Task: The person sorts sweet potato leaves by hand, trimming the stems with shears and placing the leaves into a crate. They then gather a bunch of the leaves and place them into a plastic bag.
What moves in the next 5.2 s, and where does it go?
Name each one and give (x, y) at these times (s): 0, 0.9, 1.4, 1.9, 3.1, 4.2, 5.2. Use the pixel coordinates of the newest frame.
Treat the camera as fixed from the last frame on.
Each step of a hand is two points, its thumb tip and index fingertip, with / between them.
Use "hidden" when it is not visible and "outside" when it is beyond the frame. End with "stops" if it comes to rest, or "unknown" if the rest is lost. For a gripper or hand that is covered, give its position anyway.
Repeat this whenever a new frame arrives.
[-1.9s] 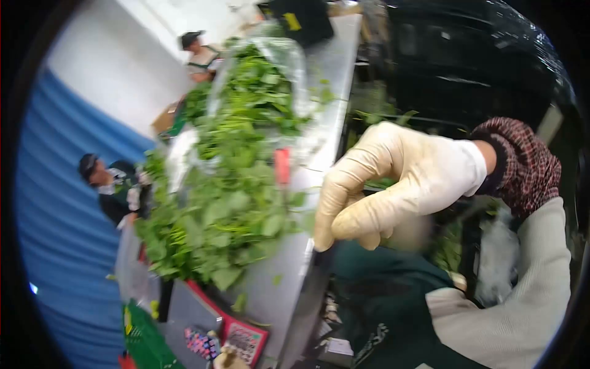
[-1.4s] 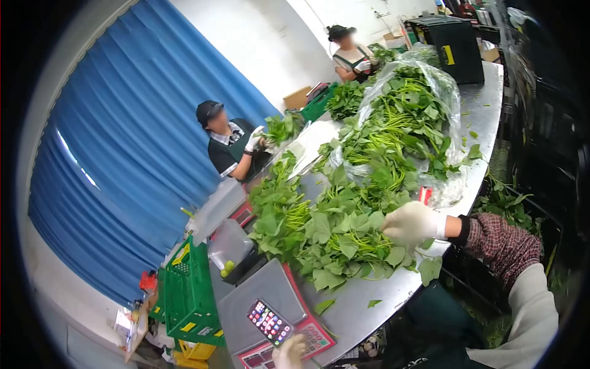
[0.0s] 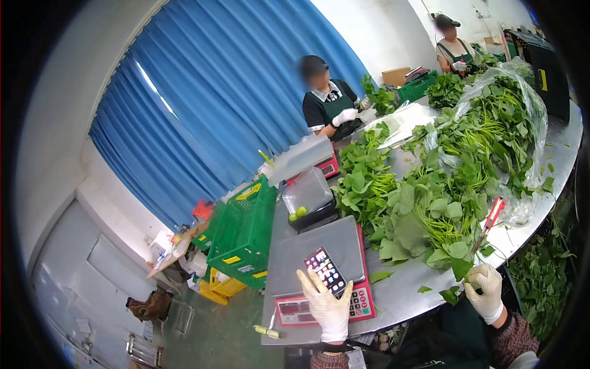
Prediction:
bunch of sweet potato leaves: (458, 280) (460, 277) (448, 273) (445, 272) (402, 275) (401, 275) (412, 281)
left hand: (352, 284)/(308, 272) (472, 278)/(475, 275) (459, 269)/(461, 268) (446, 274)/(450, 275) (430, 273)/(435, 267) (433, 263)/(437, 258) (454, 273)/(456, 269)
right hand: (468, 285)/(473, 283) (475, 292)/(465, 297) (505, 273)/(503, 271) (473, 284)/(478, 278) (474, 252)/(474, 249) (546, 240)/(539, 223) (468, 274)/(470, 265)

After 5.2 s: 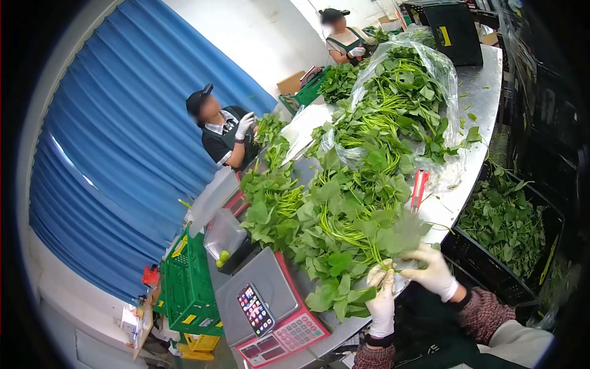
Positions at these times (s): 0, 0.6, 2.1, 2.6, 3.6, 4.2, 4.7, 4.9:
bunch of sweet potato leaves: (346, 295) (323, 297) (354, 271) (338, 282) (356, 284) (358, 287) (344, 286) (345, 287)
left hand: (389, 271)/(390, 266) (341, 294)/(343, 285) (376, 280)/(377, 273) (374, 272)/(379, 266) (393, 272)/(396, 271) (406, 269)/(413, 262) (387, 275)/(400, 274) (389, 282)/(402, 281)
right hand: (404, 268)/(403, 258) (489, 194)/(475, 184) (400, 282)/(400, 281) (455, 234)/(451, 232) (422, 258)/(414, 258) (420, 263)/(423, 261) (450, 223)/(441, 226) (406, 261)/(401, 250)

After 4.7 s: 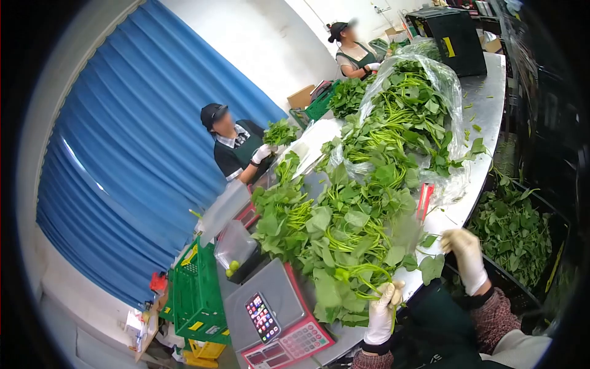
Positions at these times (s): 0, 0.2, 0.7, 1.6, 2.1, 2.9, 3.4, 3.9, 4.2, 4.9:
bunch of sweet potato leaves: (348, 295) (350, 296) (356, 294) (317, 326) (327, 317) (352, 300) (355, 300) (319, 327) (314, 342) (355, 294)
left hand: (390, 285)/(403, 285) (392, 291)/(405, 291) (400, 291)/(402, 296) (338, 318)/(345, 302) (357, 303)/(362, 293) (393, 286)/(395, 279) (391, 291)/(401, 290) (339, 307)/(344, 298) (327, 319)/(340, 307) (380, 282)/(384, 274)
right hand: (452, 234)/(443, 237) (408, 271)/(403, 260) (391, 274)/(386, 263) (381, 278)/(378, 270) (393, 240)/(390, 246) (434, 266)/(429, 270) (397, 286)/(394, 284) (467, 229)/(464, 215) (393, 284)/(392, 277) (417, 276)/(414, 277)

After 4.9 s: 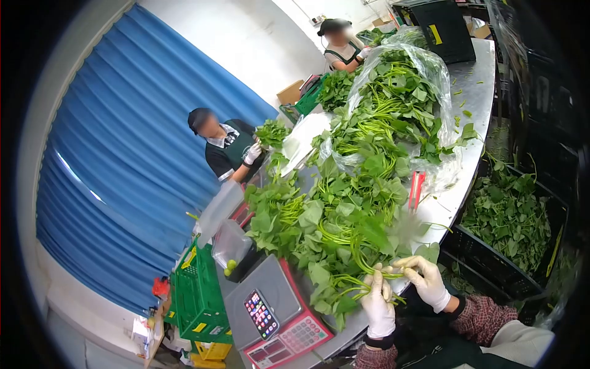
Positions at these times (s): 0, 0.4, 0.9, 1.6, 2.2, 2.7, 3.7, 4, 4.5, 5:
bunch of sweet potato leaves: (348, 286) (349, 282) (344, 295) (346, 289) (352, 284) (356, 285) (349, 293) (320, 318) (317, 316) (333, 302)
left hand: (373, 273)/(377, 265) (381, 272)/(379, 269) (384, 276)/(380, 274) (388, 286)/(387, 284) (394, 280)/(393, 273) (399, 287)/(401, 281) (384, 282)/(392, 277) (336, 299)/(346, 286) (331, 301)/(349, 288) (367, 281)/(367, 271)
right hand: (410, 266)/(407, 267) (427, 256)/(430, 236) (407, 274)/(408, 271) (390, 286)/(390, 281) (467, 214)/(455, 214) (398, 282)/(396, 282) (438, 237)/(432, 234) (484, 199)/(474, 188) (350, 232)/(354, 227) (389, 261)/(389, 252)

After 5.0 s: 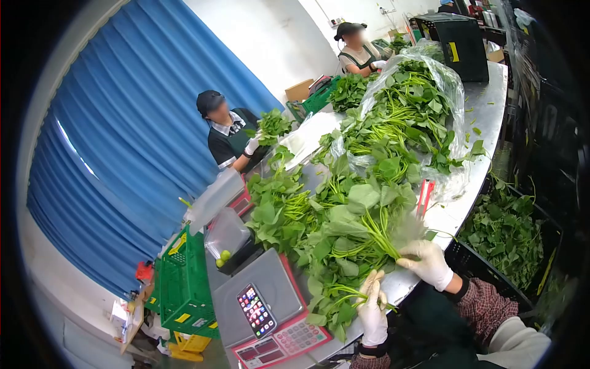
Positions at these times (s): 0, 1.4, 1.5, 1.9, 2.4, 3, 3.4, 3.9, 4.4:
bunch of sweet potato leaves: (338, 303) (364, 277) (368, 276) (362, 278) (366, 279) (368, 270) (360, 284) (368, 282) (368, 292)
left hand: (375, 282)/(375, 272) (413, 286)/(416, 282) (415, 290)/(418, 291) (408, 280)/(412, 280) (417, 280)/(419, 269) (402, 278)/(408, 270) (394, 279)/(404, 276) (414, 289)/(413, 298) (410, 282)/(414, 287)
right hand: (400, 263)/(400, 254) (436, 269)/(429, 248) (413, 283)/(409, 264) (419, 277)/(419, 275) (438, 270)/(439, 269) (414, 283)/(410, 269) (480, 229)/(488, 218) (414, 277)/(412, 270) (440, 254)/(447, 253)

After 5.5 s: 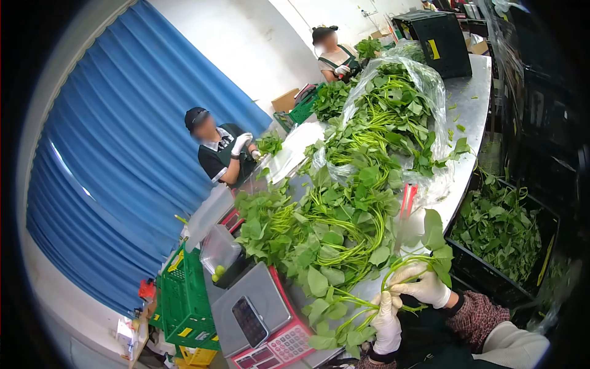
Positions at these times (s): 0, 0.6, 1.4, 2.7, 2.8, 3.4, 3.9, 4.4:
bunch of sweet potato leaves: (355, 309) (329, 298) (322, 308) (311, 323) (320, 316) (334, 297) (343, 288) (333, 289)
left hand: (384, 292)/(394, 295) (359, 291)/(368, 284) (364, 292)/(357, 290) (341, 305)/(348, 296) (352, 296)/(354, 289) (381, 284)/(374, 279) (382, 280)/(378, 275) (361, 283)/(360, 279)
right hand: (392, 291)/(391, 284) (392, 242)/(401, 236) (373, 295)/(373, 287) (365, 260)/(367, 258) (382, 255)/(382, 257) (392, 288)/(390, 278) (388, 286)/(384, 270) (480, 211)/(470, 207)

